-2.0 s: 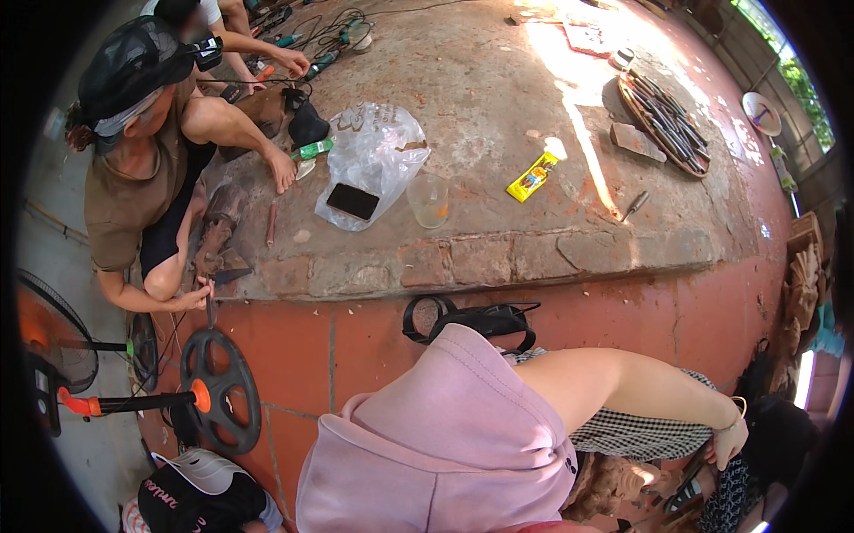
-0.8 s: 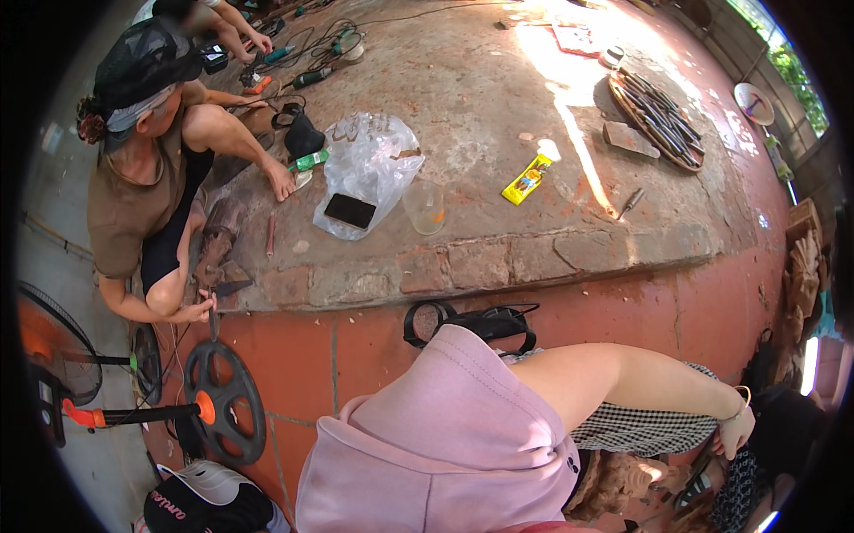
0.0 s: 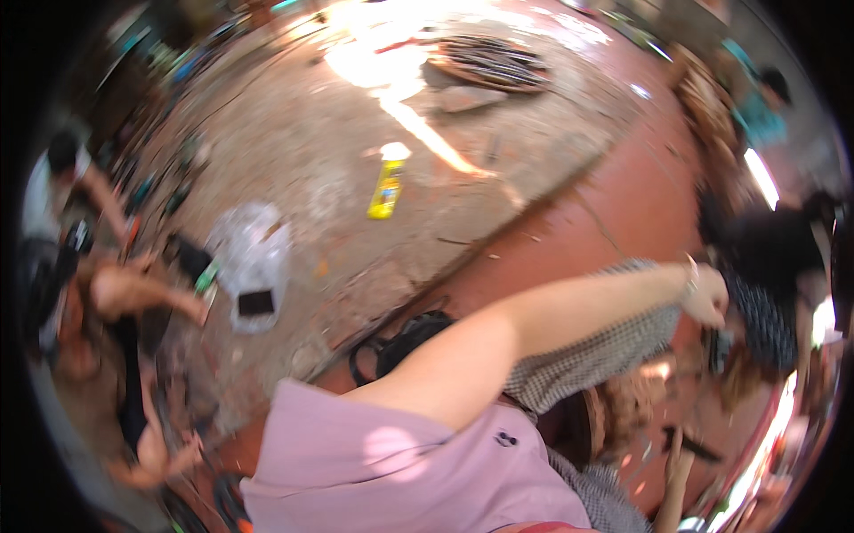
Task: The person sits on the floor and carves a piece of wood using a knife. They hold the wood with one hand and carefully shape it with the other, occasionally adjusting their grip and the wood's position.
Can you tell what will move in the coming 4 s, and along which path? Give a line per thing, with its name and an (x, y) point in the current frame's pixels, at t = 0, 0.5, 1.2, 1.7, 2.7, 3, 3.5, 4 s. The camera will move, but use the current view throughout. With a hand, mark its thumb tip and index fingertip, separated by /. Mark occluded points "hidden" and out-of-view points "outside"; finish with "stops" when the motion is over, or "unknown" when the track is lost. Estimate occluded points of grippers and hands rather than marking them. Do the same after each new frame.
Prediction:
long flat steel carving knife: (691, 445) (688, 456) (675, 471) (675, 455) (593, 525) (586, 489) (586, 480) hidden
carved wooden statue: (635, 400) (635, 400) (635, 400) (636, 388) (615, 391) (622, 384) (631, 382) (653, 370)
left hand: (716, 327)/(711, 320) (705, 365)/(700, 354) (646, 404)/(652, 396) (590, 416)/(592, 441) (597, 398)/(589, 425) (596, 387)/(588, 412) (607, 388)/(593, 416) (593, 427)/(591, 437)
right hand: (678, 430)/(670, 432) (679, 436)/(671, 440) (674, 447)/(664, 447) (676, 433)/(665, 435) (611, 503)/(605, 493) (605, 468)/(600, 461) (601, 464)/(594, 456) (610, 472)/(607, 473)

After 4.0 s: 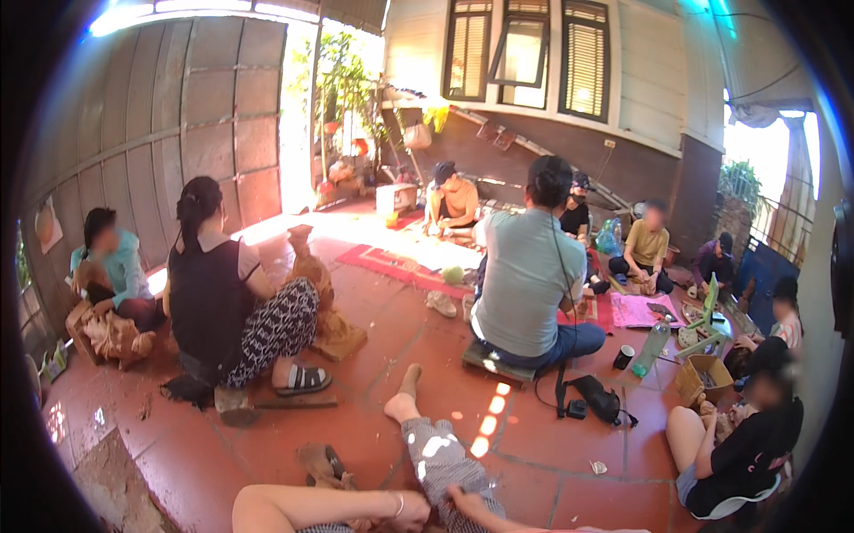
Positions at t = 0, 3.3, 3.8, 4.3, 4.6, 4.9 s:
long flat steel carving knife: hidden (464, 461) (463, 463) (464, 459) (498, 444) (485, 444)
carved wooden statue: (340, 482) (371, 511) stops
right hand: (451, 483)/(454, 479) (452, 467)/(444, 471) (451, 466)/(443, 471) (452, 465)/(444, 470) (470, 456)/(463, 460) (466, 456)/(458, 460)

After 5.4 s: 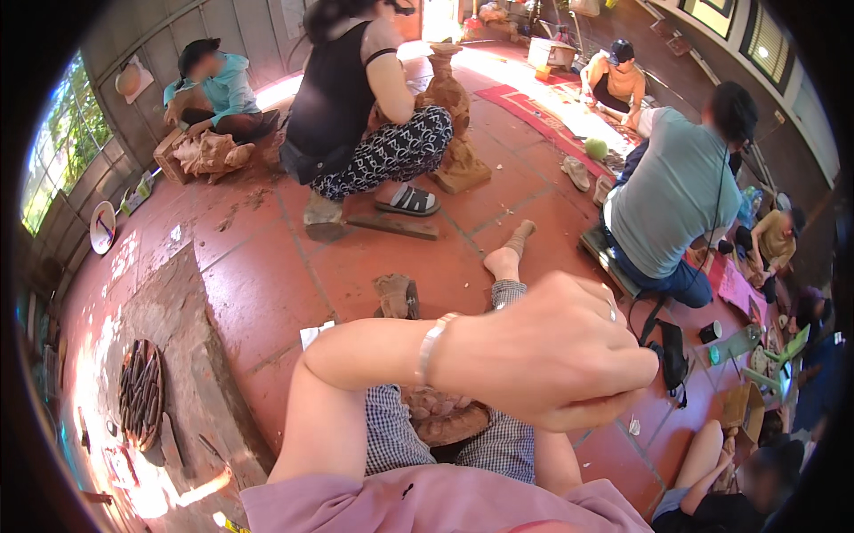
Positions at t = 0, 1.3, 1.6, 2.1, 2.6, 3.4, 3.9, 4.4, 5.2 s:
long flat steel carving knife: hidden (498, 367) (490, 371) (487, 357) (473, 360) (490, 357) (482, 369) (489, 356) (490, 352)
carved wooden statue: (424, 397) (424, 397) (417, 369) stops
left hand: (618, 393)/(596, 382) (475, 443)/(474, 426) (463, 449)/(458, 423) stops
right hand: (528, 351)/(521, 351) (455, 375)/(460, 375) (444, 377)/(451, 375) (445, 374)/(457, 368) (442, 372)/(452, 363) (449, 372)/(457, 364) (445, 378)/(452, 366) (450, 372)/(455, 365) (447, 370)/(455, 366)

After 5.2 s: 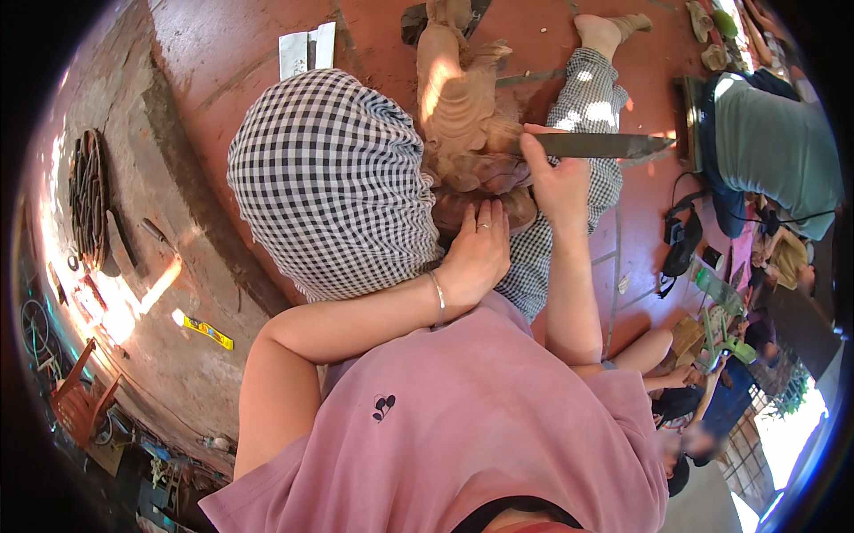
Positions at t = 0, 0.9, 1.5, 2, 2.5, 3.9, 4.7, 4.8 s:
long flat steel carving knife: (594, 145) (575, 143) (552, 134) (584, 214) (591, 185) (602, 154) (604, 155) (588, 148)
right hand: (521, 136)/(530, 134) (504, 139)/(514, 139) (504, 131)/(516, 120) (530, 161)/(534, 164) (519, 150)/(527, 145) (530, 141)/(533, 140) (533, 140)/(535, 145) (516, 138)/(526, 139)

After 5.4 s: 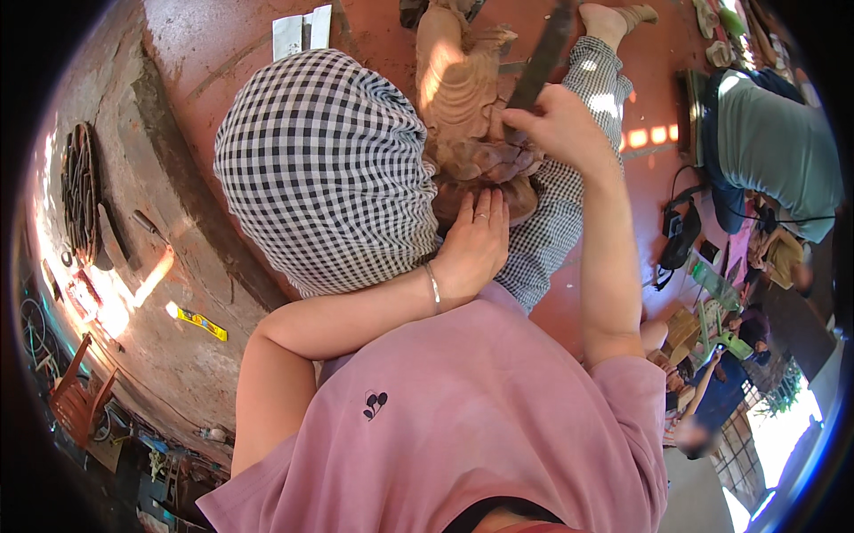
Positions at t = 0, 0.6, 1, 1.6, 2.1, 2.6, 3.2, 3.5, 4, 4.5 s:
long flat steel carving knife: (538, 64) (519, 58) (512, 56) (586, 125) (588, 101) (603, 180) (570, 144) (566, 142) (584, 140) (573, 137)
carved wooden statue: (462, 100) (462, 99) (460, 99) (463, 99) (463, 98) (479, 94) (463, 96) stops
left hand: (492, 242)/(501, 201) (491, 241)/(500, 201) (489, 242)/(499, 200) (489, 242)/(500, 201) (487, 243)/(499, 200) (505, 212)/(517, 154) (490, 234)/(511, 197) (491, 236)/(512, 198) stops
right hand: (505, 111)/(524, 113) (503, 104)/(519, 109) (501, 105)/(516, 110) (525, 117)/(535, 116) (526, 115)/(535, 125) (568, 151)/(559, 152) (518, 129)/(519, 127) (516, 129)/(522, 123) (527, 132)/(522, 131) (518, 130)/(520, 127)

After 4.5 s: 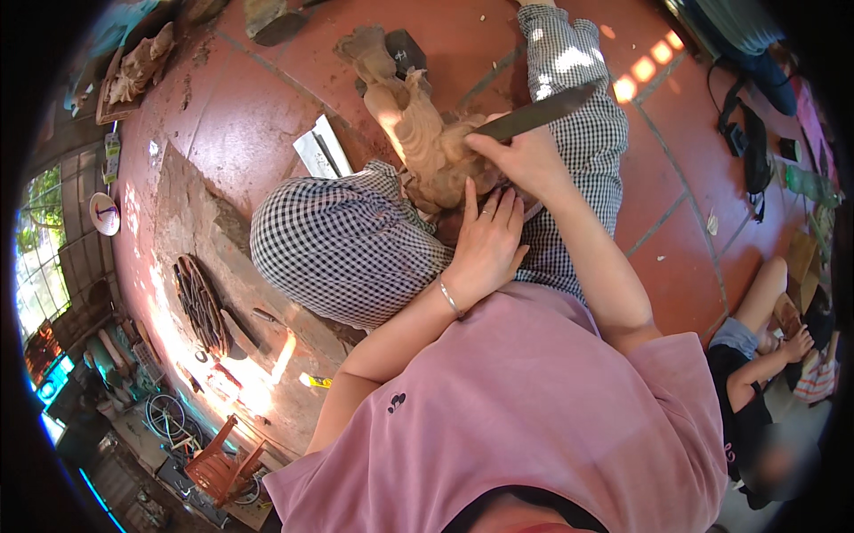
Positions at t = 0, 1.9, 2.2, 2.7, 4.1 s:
long flat steel carving knife: (534, 115) (550, 113) (551, 117) (559, 138) (560, 131)
left hand: (521, 246)/(517, 199) (522, 251)/(520, 201) (522, 251)/(520, 200) (522, 251)/(521, 200) (529, 227)/(519, 179)

